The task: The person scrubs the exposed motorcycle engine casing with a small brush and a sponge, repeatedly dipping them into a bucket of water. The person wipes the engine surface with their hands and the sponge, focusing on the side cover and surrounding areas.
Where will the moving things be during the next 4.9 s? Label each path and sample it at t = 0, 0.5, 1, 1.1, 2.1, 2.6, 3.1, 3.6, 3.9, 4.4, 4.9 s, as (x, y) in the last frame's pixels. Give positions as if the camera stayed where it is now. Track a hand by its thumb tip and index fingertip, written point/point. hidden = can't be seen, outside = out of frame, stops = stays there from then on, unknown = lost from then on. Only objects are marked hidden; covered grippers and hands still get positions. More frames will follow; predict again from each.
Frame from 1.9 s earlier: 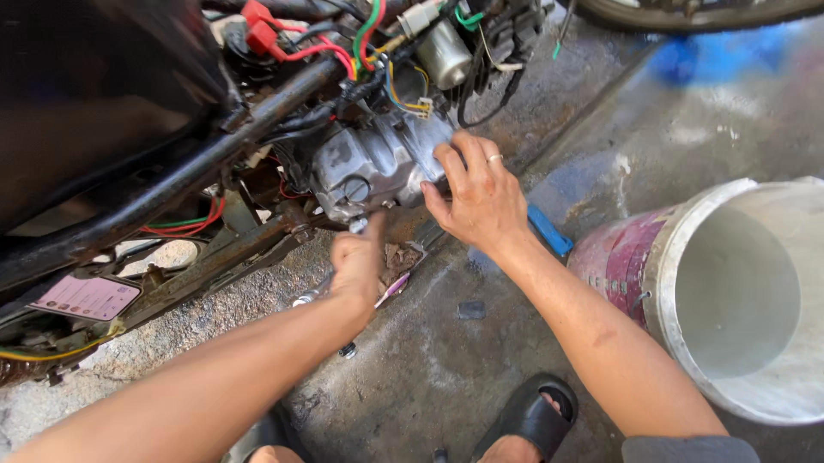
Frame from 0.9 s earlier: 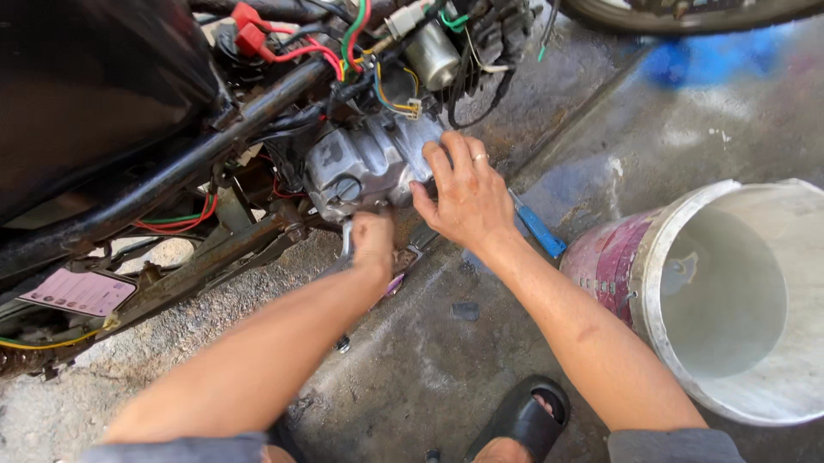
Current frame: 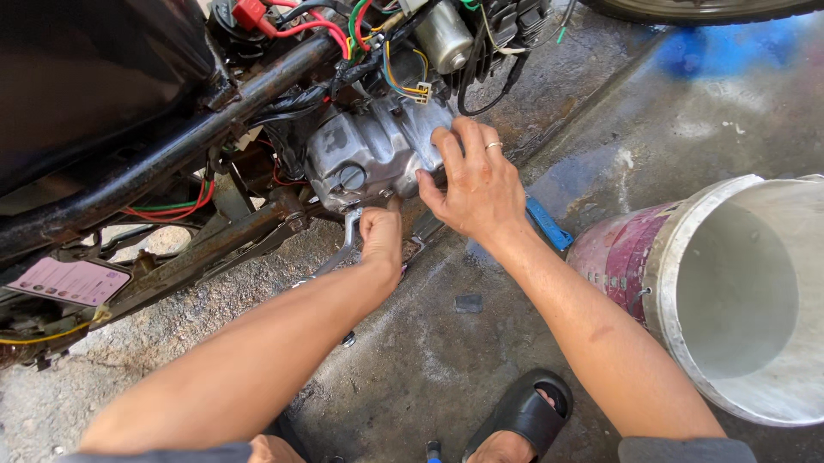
dark gray abrasive pad: hidden hidden hidden hidden hidden hidden hidden (358, 172) (354, 175) (350, 222) (347, 261)
left hand: (371, 228)/(395, 198) (359, 241)/(370, 204) (340, 249)/(362, 209) (366, 225)/(376, 200) (341, 257)/(356, 226) (340, 235)/(367, 206) (350, 218)/(333, 229) (378, 201)/(376, 198) (356, 211)/(363, 204) (336, 280)/(342, 262) (333, 276)/(340, 260)
right hand: (422, 174)/(437, 138) (418, 173)/(434, 134) (418, 173)/(434, 138) (418, 171)/(439, 134) (413, 177)/(432, 137) (415, 174)/(433, 137) (421, 180)/(437, 145) (558, 170)/(562, 164) (703, 311)/(715, 318) (490, 154)/(469, 161) (341, 298)/(340, 241)

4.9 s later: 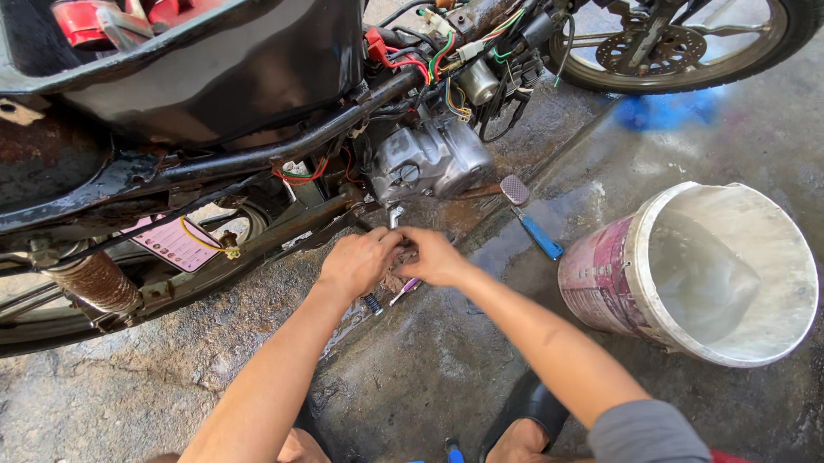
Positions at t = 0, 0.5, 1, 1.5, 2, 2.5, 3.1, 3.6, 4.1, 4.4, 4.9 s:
dark gray abrasive pad: (400, 243) (407, 226) (400, 223) (402, 221) (425, 224) hidden hidden hidden hidden hidden hidden
left hand: (394, 250)/(396, 241) (385, 245)/(376, 243) (382, 243)/(373, 246) (381, 243)/(373, 246) (379, 243)/(372, 246) (381, 245)/(374, 247) (384, 255)/(376, 255) stops
right hand: (393, 275)/(390, 232) (407, 239)/(427, 200) (394, 235)/(414, 199) (394, 232)/(416, 195) (411, 226)/(419, 226) (391, 214)/(397, 215) (392, 228)/(407, 211) (401, 226)/(414, 200) (398, 230)/(401, 219) (403, 223)/(416, 207) (385, 238)/(409, 215)

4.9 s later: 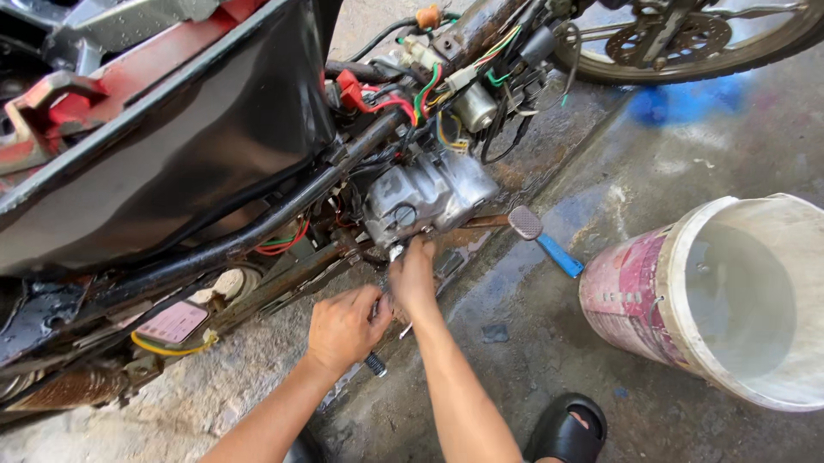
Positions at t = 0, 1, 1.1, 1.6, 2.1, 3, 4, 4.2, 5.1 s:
dark gray abrasive pad: hidden hidden hidden hidden hidden hidden (391, 270) (393, 268) (426, 251)
right hand: (391, 270)/(415, 242) (417, 258)/(424, 234) (402, 270)/(418, 237) (409, 258)/(416, 238) (416, 253)/(430, 226) (409, 260)/(409, 247) (402, 254)/(426, 230) (395, 262)/(427, 230) (421, 258)/(433, 246)

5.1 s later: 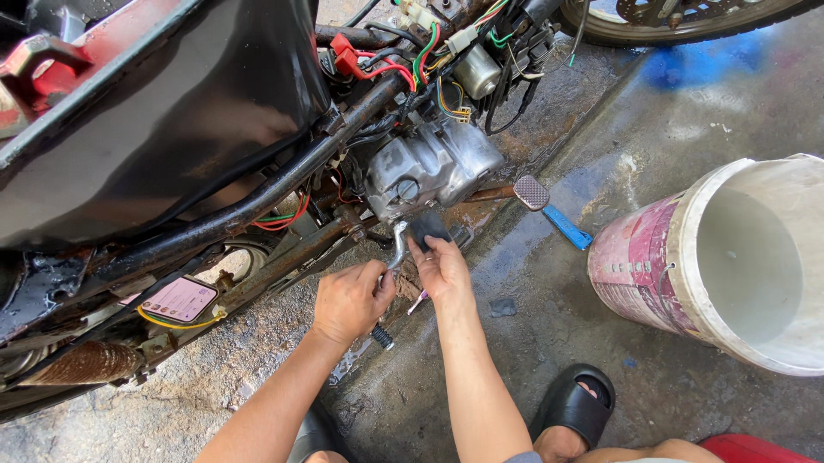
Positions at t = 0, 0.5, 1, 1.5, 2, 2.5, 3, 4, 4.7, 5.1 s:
dark gray abrasive pad: (429, 229) (433, 233) (441, 233) (446, 222) (424, 216) (421, 210) (417, 211) (418, 216) (426, 213) (434, 207)
right hand: (424, 237)/(436, 224) (421, 236)/(429, 232) (430, 224)/(437, 226) (439, 212)/(442, 219) (416, 215)/(426, 209) (422, 216)/(419, 210) (423, 213)/(420, 208) (419, 216)/(419, 215) (424, 217)/(422, 215) (432, 211)/(431, 207)

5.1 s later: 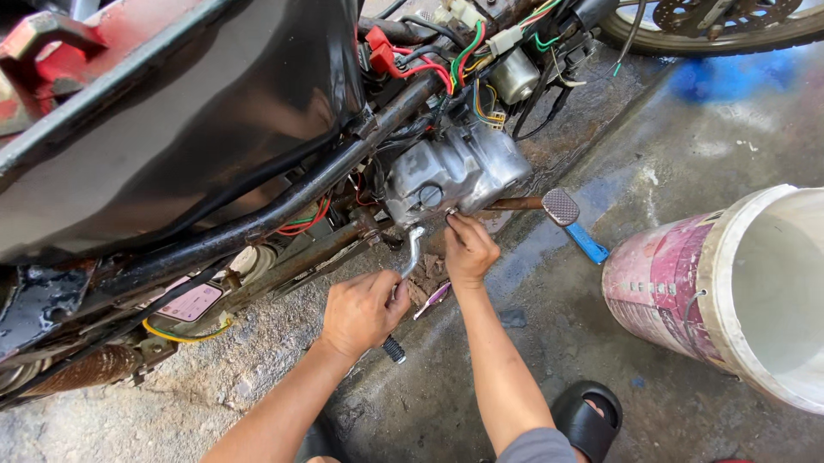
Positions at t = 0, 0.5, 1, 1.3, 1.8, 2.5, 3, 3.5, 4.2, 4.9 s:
dark gray abrasive pad: (451, 216) (433, 224) (443, 218) (449, 217) (460, 247) (442, 220) (439, 224) (435, 228) (457, 237) (448, 235)
right hand: (448, 220)/(448, 216) (432, 226)/(433, 225) (439, 226)/(437, 224) (447, 223)/(446, 219) (462, 243)/(470, 241) (443, 223)/(449, 215) (419, 232)/(448, 214) (414, 241)/(445, 220) (453, 242)/(461, 239) (446, 231)/(470, 226)

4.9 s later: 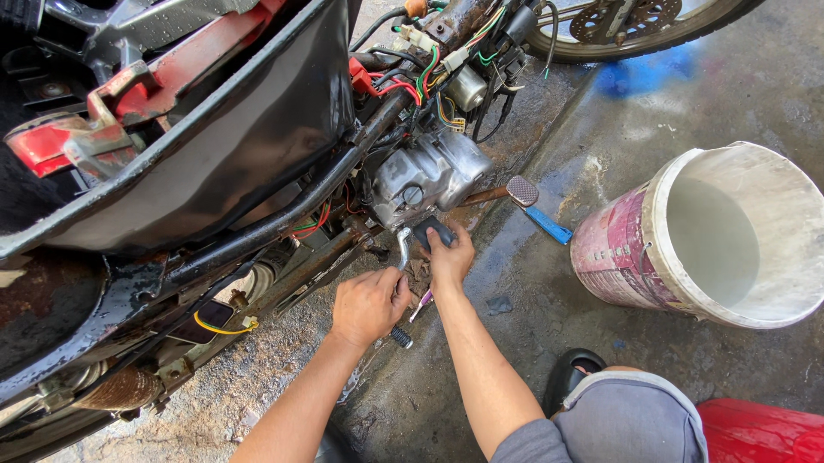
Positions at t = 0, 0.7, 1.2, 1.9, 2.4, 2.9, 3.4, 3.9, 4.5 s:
left hand: (403, 281)/(397, 284) (403, 279)/(398, 283) (404, 279)/(399, 284) (403, 276)/(395, 285) (393, 270)/(386, 278) stops
right hand: (429, 227)/(449, 221) (413, 222)/(418, 222) (415, 240)/(423, 231) (416, 231)/(423, 225) (415, 231)/(422, 222) (413, 231)/(421, 220) (413, 234)/(420, 228) stops

